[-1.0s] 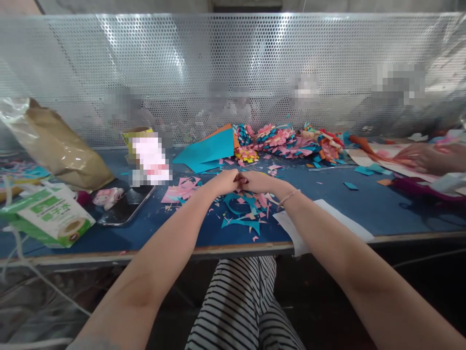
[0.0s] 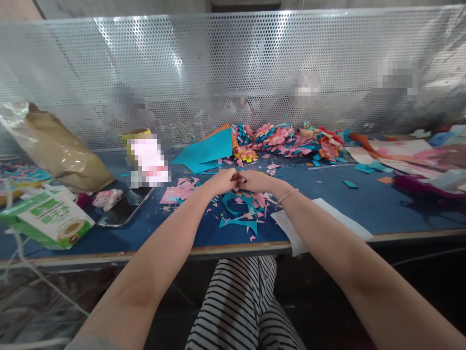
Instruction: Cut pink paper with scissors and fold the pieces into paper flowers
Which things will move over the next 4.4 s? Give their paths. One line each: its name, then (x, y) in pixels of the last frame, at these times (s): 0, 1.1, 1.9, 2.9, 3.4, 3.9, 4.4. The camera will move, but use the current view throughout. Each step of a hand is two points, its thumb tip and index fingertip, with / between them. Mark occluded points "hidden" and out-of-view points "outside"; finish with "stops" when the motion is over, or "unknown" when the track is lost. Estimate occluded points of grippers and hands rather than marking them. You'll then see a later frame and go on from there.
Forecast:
small folded pink paper piece: (237, 179) (238, 178) (237, 173) stops
left hand: (238, 181)/(235, 181) (236, 180)/(236, 178) (229, 175)/(233, 175) (232, 173)/(232, 174) stops
right hand: (240, 185)/(238, 185) (240, 182)/(238, 183) (239, 173)/(240, 175) (240, 169)/(240, 176) (240, 170)/(238, 173) (239, 171)/(239, 176) (240, 172)/(239, 178)

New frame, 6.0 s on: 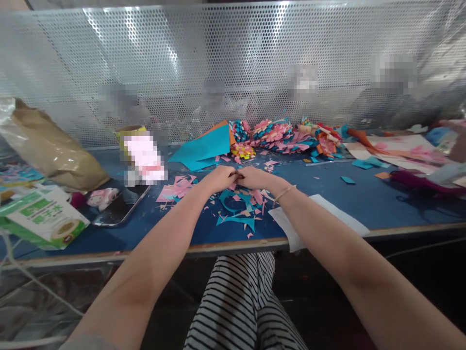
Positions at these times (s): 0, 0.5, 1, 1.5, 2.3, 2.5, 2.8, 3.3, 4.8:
small folded pink paper piece: (237, 176) (239, 175) (234, 168) (233, 168) (230, 164) (231, 163) (232, 162) (233, 163) (236, 160)
left hand: (237, 176)/(234, 182) (240, 174)/(239, 177) (228, 171)/(232, 173) (230, 171)/(229, 172) (231, 162)/(231, 166) (231, 163)/(230, 165) (230, 164)/(229, 164) (230, 171)/(230, 164) (237, 163)/(240, 161)
right hand: (238, 181)/(238, 183) (240, 179)/(237, 180) (237, 170)/(235, 169) (239, 168)/(236, 169) (234, 170)/(230, 168) (237, 167)/(233, 163) (240, 163)/(235, 157) (240, 161)/(236, 152) (239, 164)/(239, 166)

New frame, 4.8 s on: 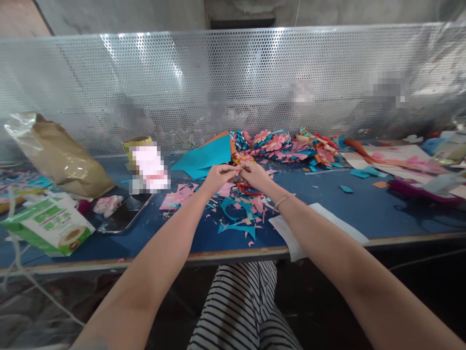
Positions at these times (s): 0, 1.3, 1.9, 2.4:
left hand: (238, 172)/(241, 170) (240, 177)/(234, 175) (239, 182)/(234, 178) (237, 185)/(235, 180)

